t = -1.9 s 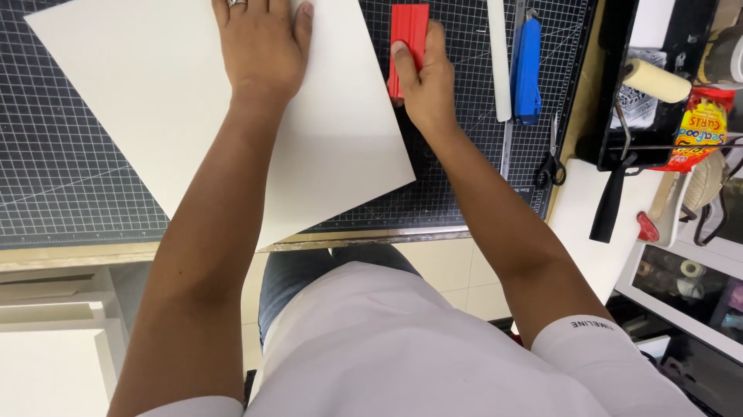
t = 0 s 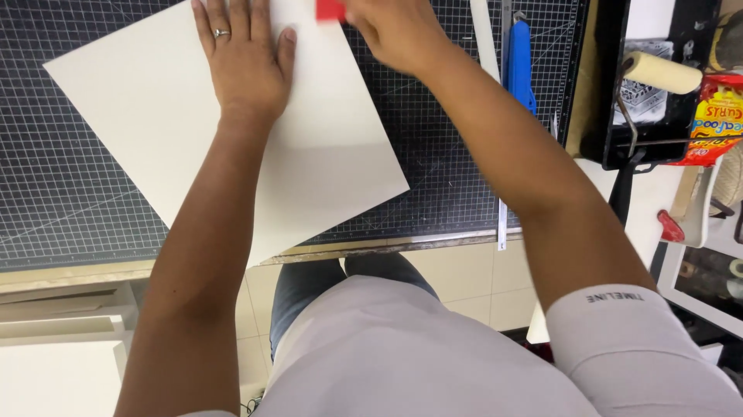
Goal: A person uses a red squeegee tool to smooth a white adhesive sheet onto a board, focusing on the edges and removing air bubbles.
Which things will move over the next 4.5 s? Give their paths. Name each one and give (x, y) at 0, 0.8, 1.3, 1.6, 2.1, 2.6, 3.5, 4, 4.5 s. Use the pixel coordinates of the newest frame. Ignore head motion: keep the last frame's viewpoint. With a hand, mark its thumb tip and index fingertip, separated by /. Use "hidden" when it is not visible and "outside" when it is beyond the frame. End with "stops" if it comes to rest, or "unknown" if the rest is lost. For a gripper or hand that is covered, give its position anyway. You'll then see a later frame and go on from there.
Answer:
red squeegee: hidden (340, 40) (352, 68) (358, 81) (369, 104) (426, 144) (410, 143) (396, 103) (377, 51)

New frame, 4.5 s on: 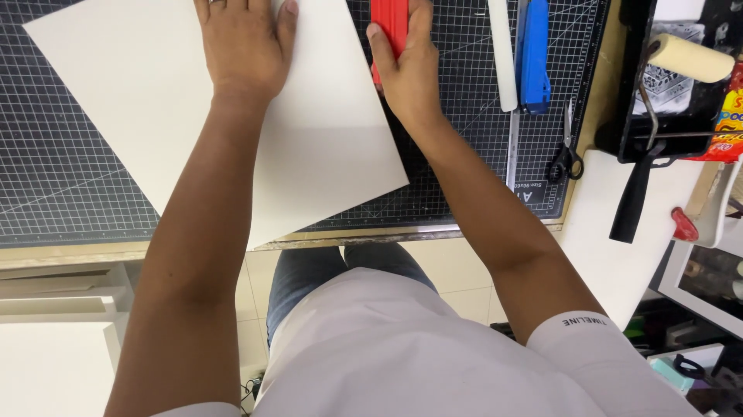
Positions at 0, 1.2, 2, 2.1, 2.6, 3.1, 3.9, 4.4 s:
red squeegee: (389, 29) outside outside outside outside outside outside outside
right hand: (375, 26)/(393, 2) outside outside outside outside outside outside outside

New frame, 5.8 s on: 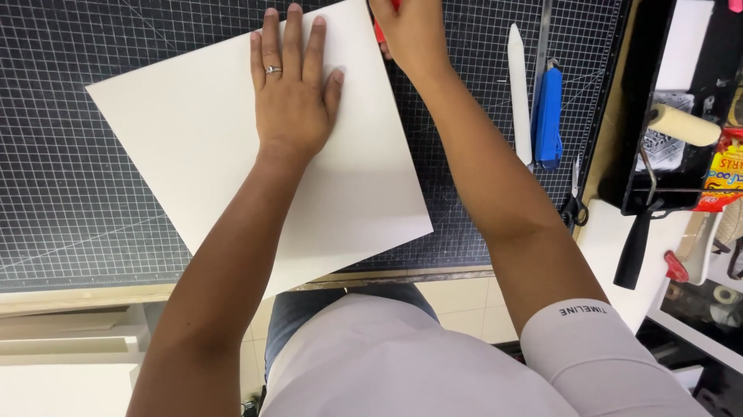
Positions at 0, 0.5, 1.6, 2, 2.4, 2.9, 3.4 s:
red squeegee: (384, 16) (391, 24) (395, 37) (401, 44) (405, 53) (415, 90) (425, 180)
right hand: outside/(378, 6) (376, 13)/(384, 10) (379, 8)/(383, 27) (384, 28)/(393, 44) (390, 48)/(409, 17) (404, 88)/(419, 72) (435, 177)/(429, 170)

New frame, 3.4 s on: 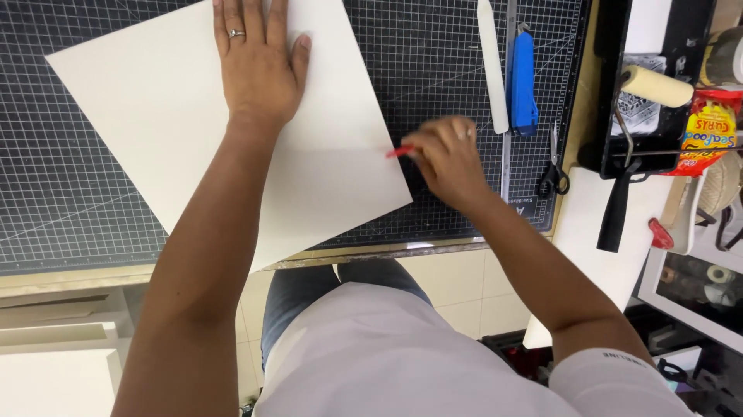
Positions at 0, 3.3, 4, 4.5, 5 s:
red squeegee: (401, 152) outside outside outside (432, 84)
white square board: (234, 110) (234, 110) (234, 110) (233, 131) (266, 136)
left hand: (305, 33)/outside (301, 33)/outside (312, 45)/outside (246, 264)/(240, 189) (173, 85)/(151, 16)
right hand: (410, 149)/(403, 142) outside outside outside (432, 81)/(429, 73)

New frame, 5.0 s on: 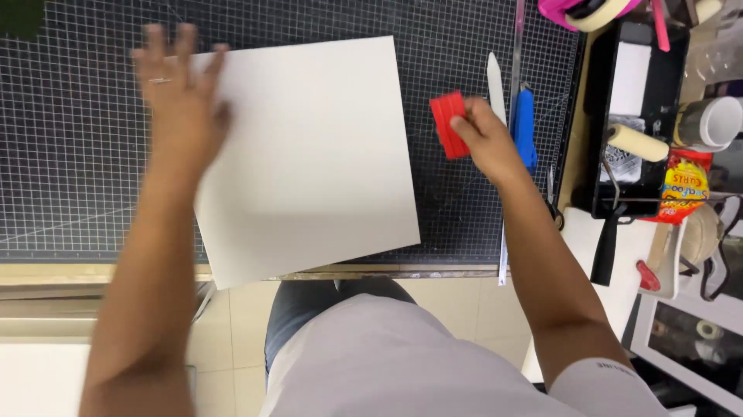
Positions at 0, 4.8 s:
white square board: (300, 156) (284, 144)
left hand: (230, 106)/(226, 50) (360, 81)/(348, 40)

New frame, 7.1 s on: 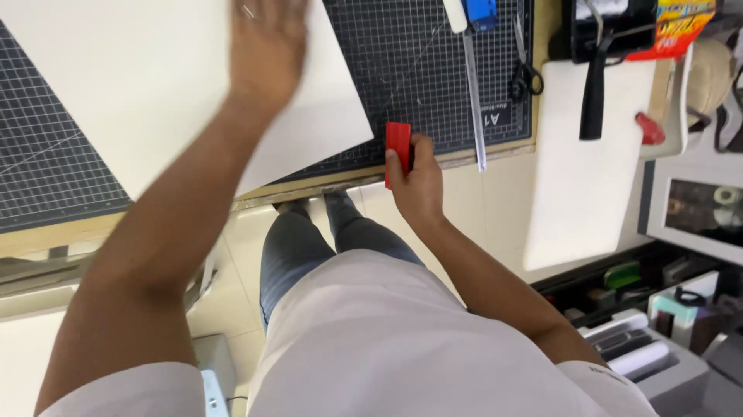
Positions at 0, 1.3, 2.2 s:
red squeegee: (398, 151) (411, 127) (408, 131)
left hand: (296, 26)/outside (347, 124)/(354, 87) (344, 123)/(353, 86)
right hand: (391, 154)/(402, 149) (401, 120)/(419, 122) (400, 124)/(416, 127)

